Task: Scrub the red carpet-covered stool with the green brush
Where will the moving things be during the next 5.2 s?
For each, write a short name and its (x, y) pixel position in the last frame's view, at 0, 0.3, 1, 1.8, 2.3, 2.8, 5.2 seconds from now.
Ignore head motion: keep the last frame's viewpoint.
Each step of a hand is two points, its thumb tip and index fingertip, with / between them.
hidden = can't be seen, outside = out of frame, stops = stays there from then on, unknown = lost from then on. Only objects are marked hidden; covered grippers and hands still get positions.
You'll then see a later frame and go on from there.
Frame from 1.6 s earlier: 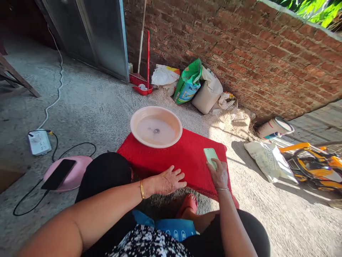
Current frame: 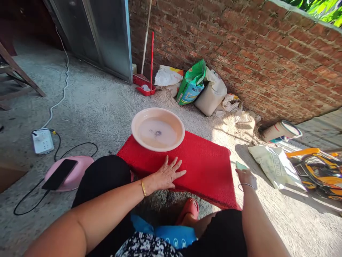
light green scrub brush: hidden (220, 147) (236, 158) (239, 162) (193, 140) hidden (177, 164)
left hand: (175, 188)/(185, 172) (174, 187)/(184, 171) (174, 187)/(184, 170) (174, 187)/(184, 171) (174, 188)/(184, 170) (174, 187)/(184, 171) (179, 200)/(176, 201)

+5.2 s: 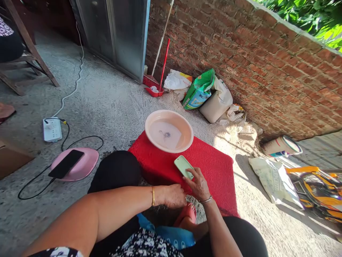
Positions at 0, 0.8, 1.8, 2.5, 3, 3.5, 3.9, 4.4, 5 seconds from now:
light green scrub brush: (184, 166) (182, 165) (196, 161) (174, 164) (221, 167) (188, 170) (226, 187) (156, 168) (190, 179)
right hand: (185, 177)/(186, 171) (184, 175)/(185, 169) (195, 168)/(197, 165) (176, 174)/(176, 167) (217, 169)/(222, 169) (188, 181)/(189, 175) (220, 190)/(224, 191) (157, 181)/(159, 173) (188, 189)/(191, 185)

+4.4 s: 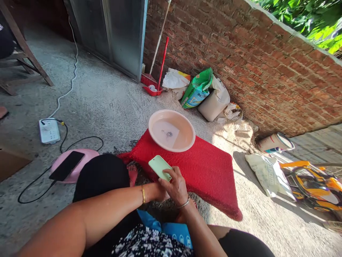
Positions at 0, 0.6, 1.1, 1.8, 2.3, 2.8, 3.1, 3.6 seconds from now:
light green scrub brush: (160, 168) (194, 177) (192, 170) (162, 160) (226, 189) (184, 182) (237, 211) (173, 174)
right hand: (162, 180)/(164, 172) (192, 186)/(195, 183) (190, 178)/(192, 174) (164, 170)/(166, 164) (220, 191)/(224, 191) (185, 194)/(186, 187) (231, 213)/(234, 213) (173, 186)/(175, 178)

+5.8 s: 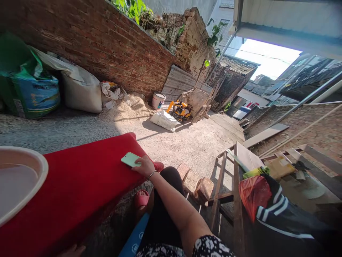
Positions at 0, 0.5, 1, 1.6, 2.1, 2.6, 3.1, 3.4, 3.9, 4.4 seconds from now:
light green scrub brush: (131, 160) (76, 200) (151, 158) (104, 180) (138, 155) (96, 183) (125, 160) (77, 196) (134, 157) (72, 191)
right hand: (131, 170)/(134, 164) (87, 210)/(87, 198) (150, 166)/(151, 163) (108, 189)/(108, 183) (137, 161)/(141, 158) (101, 193)/(101, 186) (124, 167)/(128, 163) (86, 205)/(86, 196) (130, 163)/(135, 159) (78, 199)/(79, 191)

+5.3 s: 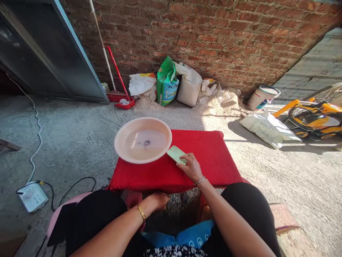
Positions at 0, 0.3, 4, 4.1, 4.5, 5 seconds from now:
light green scrub brush: (177, 155) (203, 151) hidden hidden hidden (174, 189)
right hand: (178, 162)/(179, 158) (202, 158)/(204, 155) unknown

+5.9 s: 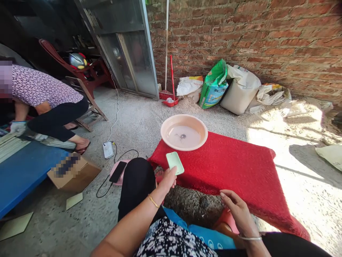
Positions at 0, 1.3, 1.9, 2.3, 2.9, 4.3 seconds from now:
light green scrub brush: (175, 163) (168, 163) (168, 164) (203, 196) (205, 192) (203, 182)
left hand: (179, 166)/(178, 174) (174, 167)/(175, 177) (172, 168)/(174, 177) (199, 195)/(198, 201) (201, 192)/(200, 197) (201, 184)/(201, 191)
right hand: (222, 194)/(221, 193) (224, 187)/(225, 187) stops

